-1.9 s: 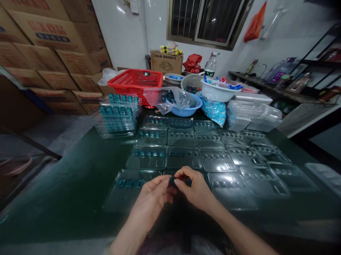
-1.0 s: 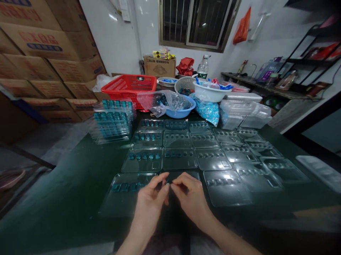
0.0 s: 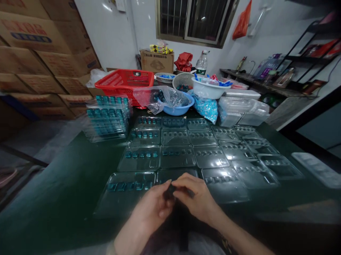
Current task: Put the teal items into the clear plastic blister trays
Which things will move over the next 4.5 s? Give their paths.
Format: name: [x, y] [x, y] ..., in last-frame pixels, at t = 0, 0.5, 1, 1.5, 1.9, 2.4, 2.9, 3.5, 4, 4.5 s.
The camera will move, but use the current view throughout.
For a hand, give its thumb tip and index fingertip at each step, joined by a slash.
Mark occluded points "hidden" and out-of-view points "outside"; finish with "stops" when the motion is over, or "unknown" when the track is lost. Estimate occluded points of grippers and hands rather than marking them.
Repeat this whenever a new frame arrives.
small teal plastic piece: [170, 190] [186, 149] [182, 150] stops
small teal plastic piece: hidden hidden [163, 185] [160, 186] [168, 184] [172, 186] [179, 190] [179, 191] [184, 181] [191, 150]
left hand: [171, 182]/[173, 186] [166, 180]/[171, 179] [161, 176]/[168, 172] [151, 176]/[164, 170] [165, 187]/[169, 178] [172, 187]/[172, 183] [178, 189]/[179, 189] [176, 187]/[175, 193] [182, 177]/[184, 181] [172, 177]/[175, 174]
right hand: [178, 192]/[172, 186] [187, 150]/[188, 149] [183, 151]/[182, 152] [170, 188]/[162, 183] [172, 186]/[168, 185] [178, 187]/[174, 188] [182, 192]/[182, 195] [183, 192]/[184, 194] [189, 187]/[185, 183] [194, 149]/[190, 147]

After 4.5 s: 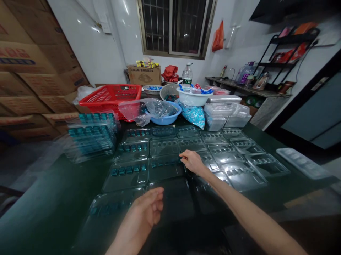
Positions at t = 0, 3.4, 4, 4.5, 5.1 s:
bunch of teal plastic pieces: hidden hidden [114, 160] [116, 193] [135, 205]
chain of teal plastic pieces: hidden hidden hidden [140, 190] [162, 199]
right hand: [183, 158]/[179, 157] [180, 161]/[176, 160] [148, 166]/[153, 142] [148, 196]/[140, 181] [172, 199]/[161, 185]

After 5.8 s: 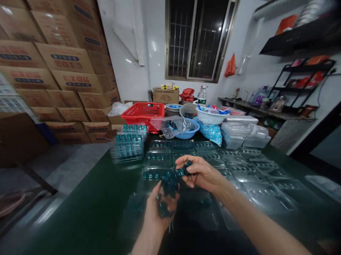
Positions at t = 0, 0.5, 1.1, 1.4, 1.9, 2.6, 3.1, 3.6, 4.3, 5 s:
bunch of teal plastic pieces: [167, 191] [156, 192] [192, 197] [196, 197] [186, 197] [180, 192] [169, 196] [165, 187] [111, 184] [114, 185]
chain of teal plastic pieces: [183, 170] [190, 150] [208, 152] [210, 157] [214, 151] [215, 120] [217, 113] [207, 144] [159, 154] [132, 160]
left hand: [164, 182]/[171, 183] [156, 183]/[159, 176] [195, 181]/[201, 178] [195, 180]/[202, 176] [192, 185]/[188, 183] [181, 178]/[186, 174] [168, 178]/[176, 179] [162, 178]/[170, 169] [119, 177]/[117, 167] [113, 171]/[113, 166]
right hand: [188, 171]/[179, 163] [202, 146]/[194, 138] [220, 144]/[206, 136] [221, 153]/[208, 146] [227, 150]/[213, 139] [222, 110]/[215, 105] [232, 96]/[223, 93] [212, 119]/[205, 122] [163, 145]/[155, 147] [135, 147]/[130, 147]

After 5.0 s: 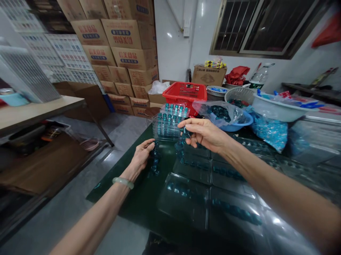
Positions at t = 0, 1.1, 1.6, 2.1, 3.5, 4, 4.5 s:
bunch of teal plastic pieces: [155, 157] [152, 159] [154, 163] [155, 167] hidden [155, 164] [155, 164]
chain of teal plastic pieces: [182, 142] [169, 151] [167, 152] stops
left hand: [155, 144]/[155, 140] [151, 148]/[151, 153] [160, 156]/[158, 150] [156, 154]/[155, 159] [154, 163]/[156, 158] [147, 164]/[147, 163] [158, 172]/[157, 170]
right hand: [186, 127]/[180, 127] [176, 145]/[171, 148] [176, 153]/[172, 150] [166, 155]/[165, 149] [161, 164]/[156, 155] [183, 169]/[177, 167] [163, 174]/[159, 170]

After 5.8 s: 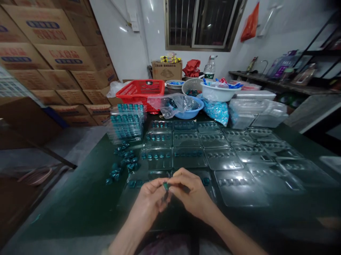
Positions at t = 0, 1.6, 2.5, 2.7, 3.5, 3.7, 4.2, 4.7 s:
small teal plastic piece: [166, 186] [195, 135] stops
small teal plastic piece: hidden hidden [167, 164] [166, 164] [178, 177] [180, 177] [186, 171] [179, 178]
small teal plastic piece: hidden hidden [165, 171] [164, 170] [175, 185] [176, 187] [171, 175] hidden
left hand: [169, 185]/[172, 185] [160, 162]/[162, 166] [163, 170]/[165, 168] [165, 171]/[166, 172] [174, 186]/[175, 188] [174, 187]/[174, 191] [171, 174]/[170, 173] [178, 178]/[179, 183]
right hand: [174, 188]/[166, 186] [193, 134]/[195, 134] [171, 169]/[170, 165] [171, 173]/[171, 171] [181, 179]/[180, 182] [185, 176]/[185, 180] [189, 173]/[187, 175] [184, 181]/[183, 185]

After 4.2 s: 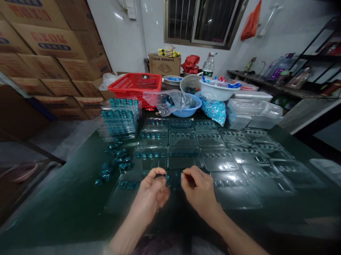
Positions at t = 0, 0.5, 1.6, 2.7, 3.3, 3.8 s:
small teal plastic piece: [182, 175] [175, 182] [186, 134] [186, 137] stops
small teal plastic piece: [166, 178] hidden hidden [158, 170] [163, 183] [162, 179]
left hand: [167, 177]/[166, 176] [174, 181]/[174, 186] [152, 168]/[154, 165] [157, 173]/[160, 167] [165, 180]/[164, 188] [160, 174]/[163, 178]
right hand: [186, 176]/[183, 178] [180, 184]/[179, 189] [187, 132]/[186, 131] [163, 171]/[158, 168] [166, 187]/[169, 190] [168, 179]/[164, 172]

